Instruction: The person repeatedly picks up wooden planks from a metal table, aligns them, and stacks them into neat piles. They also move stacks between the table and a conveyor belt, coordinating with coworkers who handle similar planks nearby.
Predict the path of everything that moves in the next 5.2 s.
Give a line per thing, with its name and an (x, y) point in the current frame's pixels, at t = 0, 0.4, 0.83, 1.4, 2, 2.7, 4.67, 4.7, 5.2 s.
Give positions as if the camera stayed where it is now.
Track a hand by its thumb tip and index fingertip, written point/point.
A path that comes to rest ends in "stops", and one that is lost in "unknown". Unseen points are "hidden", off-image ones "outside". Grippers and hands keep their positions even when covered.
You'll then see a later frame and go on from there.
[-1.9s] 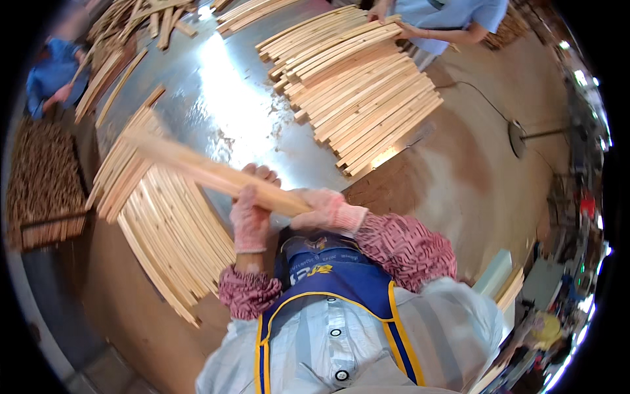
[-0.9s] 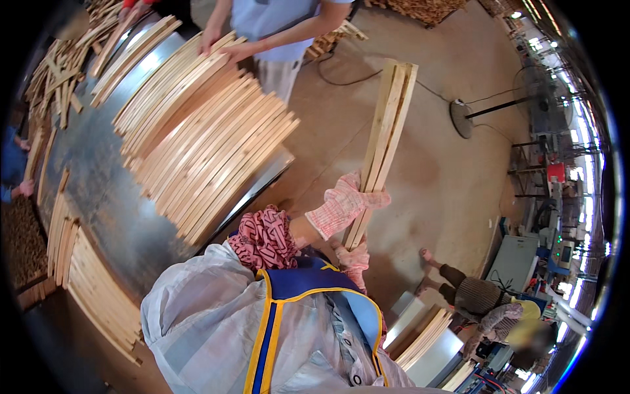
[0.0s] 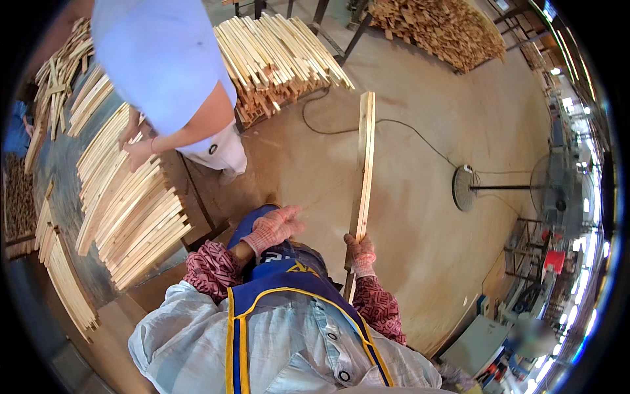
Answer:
small bundle of wooden planks: (363, 187) (347, 106) (296, 56) (295, 63) (300, 57) (293, 46) hidden hidden hidden
single wooden plank: hidden hidden hidden hidden hidden (323, 91) (166, 298) (160, 298) (122, 295)
left hand: (303, 229)/(301, 212) (323, 145)/(316, 135) (298, 135)/(284, 142) (328, 107)/(327, 109) (322, 90)/(320, 88) (346, 125)/(341, 128) (242, 305)/(234, 315) (235, 305)/(227, 315) (151, 318)/(149, 311)
right hand: (345, 235)/(355, 235) (345, 152)/(357, 152) (298, 70)/(311, 72) (296, 55)/(298, 48) (298, 54)/(297, 38) (299, 48)/(300, 35) (185, 294)/(182, 285) (182, 297)/(179, 289) (129, 305)/(131, 298)

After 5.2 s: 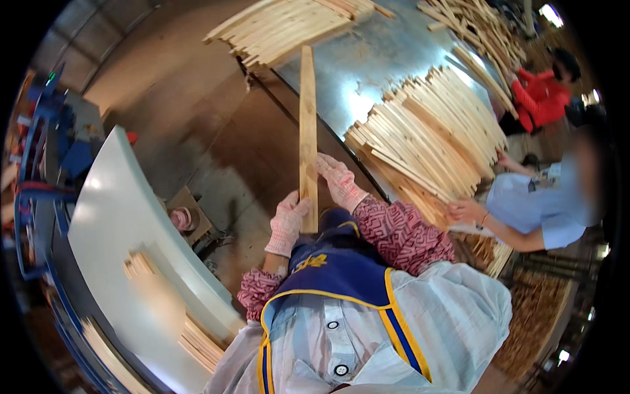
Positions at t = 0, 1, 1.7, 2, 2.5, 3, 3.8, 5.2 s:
single wooden plank: (308, 138) (405, 40) stops
pair of wooden planks: hidden (429, 170) (429, 170) (429, 170) (434, 181) (416, 215) (414, 192) (415, 188)
left hand: (309, 199)/(311, 191) (318, 83)/(320, 88) (317, 91)/(321, 94) (331, 113)/(336, 114) (371, 134)/(375, 133) (383, 134)/(387, 132) (419, 128)/(427, 115) (381, 125)/(390, 108)
right hand: (317, 162)/(315, 158) (379, 66)/(384, 67) (329, 159)/(333, 161) (380, 184)/(378, 200) (407, 184)/(407, 190) (386, 204)/(382, 221) (382, 192)/(384, 223) (392, 201)/(394, 212)

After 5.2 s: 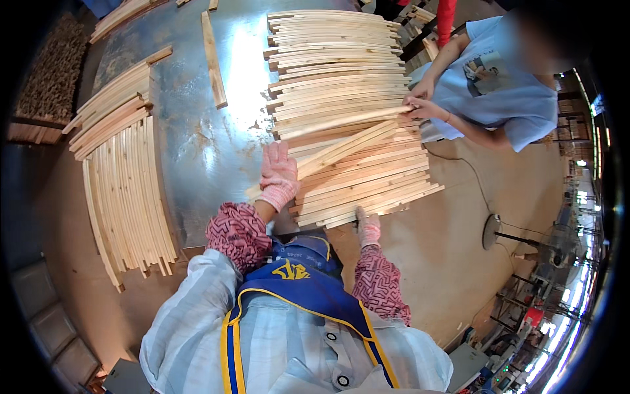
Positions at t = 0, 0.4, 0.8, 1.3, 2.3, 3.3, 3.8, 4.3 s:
pair of wooden planks: (330, 156) (350, 125) (336, 127) (206, 198) (186, 175) (160, 192) stops
left hand: (285, 172)/(274, 153) (319, 158)/(308, 135) (305, 163)/(299, 145) (215, 243)/(196, 234) (201, 207)/(184, 206) (121, 233)/(97, 225) (110, 231)/(93, 219) (195, 189)/(183, 175)
right hand: (358, 210)/(367, 211) (341, 247)/(357, 245) (343, 253)/(346, 252) (335, 241)/(340, 238) (340, 244)/(341, 238) (323, 247)/(334, 244) stops

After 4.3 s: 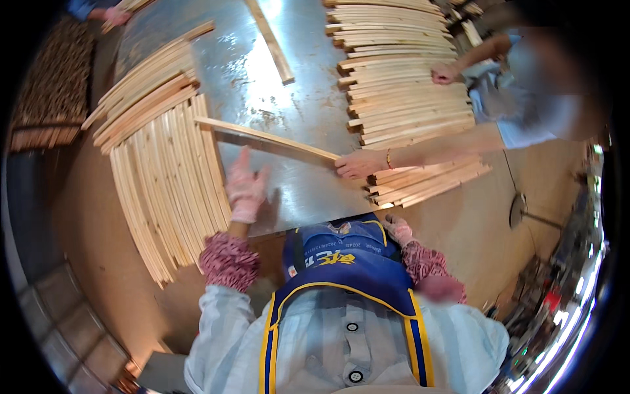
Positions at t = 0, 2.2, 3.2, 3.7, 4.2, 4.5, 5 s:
wide row of wooden planks: (418, 148) (431, 154) (438, 166) (416, 185) (427, 202) (448, 216) (450, 223)
left hand: (260, 169)/(243, 154) (331, 130)/(327, 117) (366, 133)/(362, 125) (361, 163)/(357, 146) (359, 158)/(363, 146) (405, 161)/(404, 155) (428, 175)/(429, 167)
right hand: (381, 222)/(387, 217) (416, 192)/(422, 193) (431, 199)/(436, 198) (407, 226)/(416, 219) (410, 236)/(419, 229) (426, 245)/(431, 242) (431, 252)/(434, 252)

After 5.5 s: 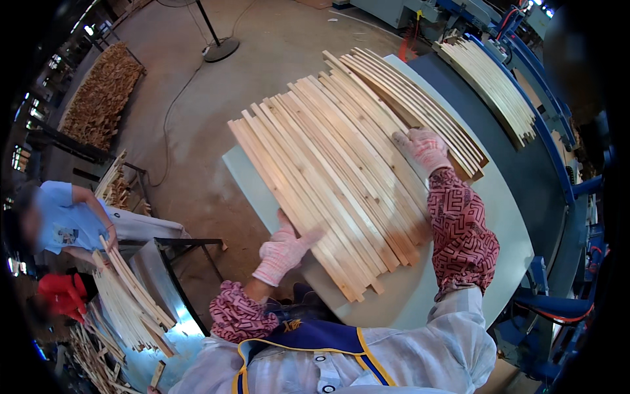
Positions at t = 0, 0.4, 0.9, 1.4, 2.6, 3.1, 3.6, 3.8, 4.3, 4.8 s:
wide row of wooden planks: (330, 177) (327, 169) (326, 163) (352, 149) (367, 173) (372, 183) (371, 144) (414, 114) (444, 100) (444, 105)
narrow row of wooden planks: (423, 103) (407, 90) (394, 87) (417, 91) (417, 91) (417, 91) (402, 104) (435, 90) (461, 63) (457, 71)
left hand: (317, 229)/(283, 203) (305, 226)/(279, 199) (306, 225)/(278, 195) (224, 210)/(226, 193) (262, 29)/(283, 16) (327, 17)/(361, 6) (332, 26)/(371, 26) (381, 18)/(410, 19) (382, 19)/(407, 19) (403, 40)/(415, 49)
right hand: (396, 136)/(409, 133) (441, 98)/(452, 99) (428, 104)/(437, 106) (394, 133)/(415, 126) (358, 191)/(382, 232) (291, 182)/(280, 221) (296, 203)/(277, 222) (366, 155)/(363, 182) (397, 113)/(395, 142) (390, 112)/(393, 132)

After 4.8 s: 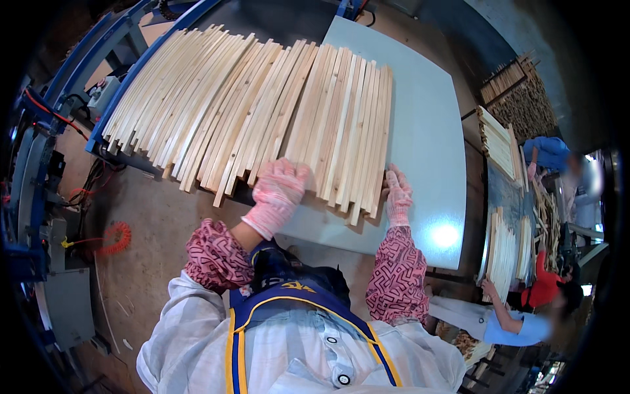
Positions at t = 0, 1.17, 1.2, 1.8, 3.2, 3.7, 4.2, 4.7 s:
wide row of wooden planks: (290, 123) (252, 116) (253, 117) (260, 119) (295, 13) (295, 13) (295, 13) hidden
short row of wooden planks: (349, 128) (343, 141) (341, 144) (341, 144) (355, 157) (356, 166) (329, 154) (347, 153)
knotty wooden plank: hidden (324, 153) (324, 153) (319, 135) (316, 22) hidden hidden hidden
left hand: (292, 184)/(298, 167) (239, 97)/(231, 76) (240, 99)/(232, 79) (240, 106)/(234, 85) (170, 111)/(166, 87) (314, 143)/(299, 117) (306, 106)/(283, 88) (402, 106)/(411, 88)
right hand: (391, 172)/(391, 166) (380, 179)/(402, 168) (357, 177)/(379, 163) (315, 186)/(324, 167) (301, 243)/(314, 224) (348, 298)/(358, 276) (385, 313)/(390, 301) (449, 295)/(450, 287)

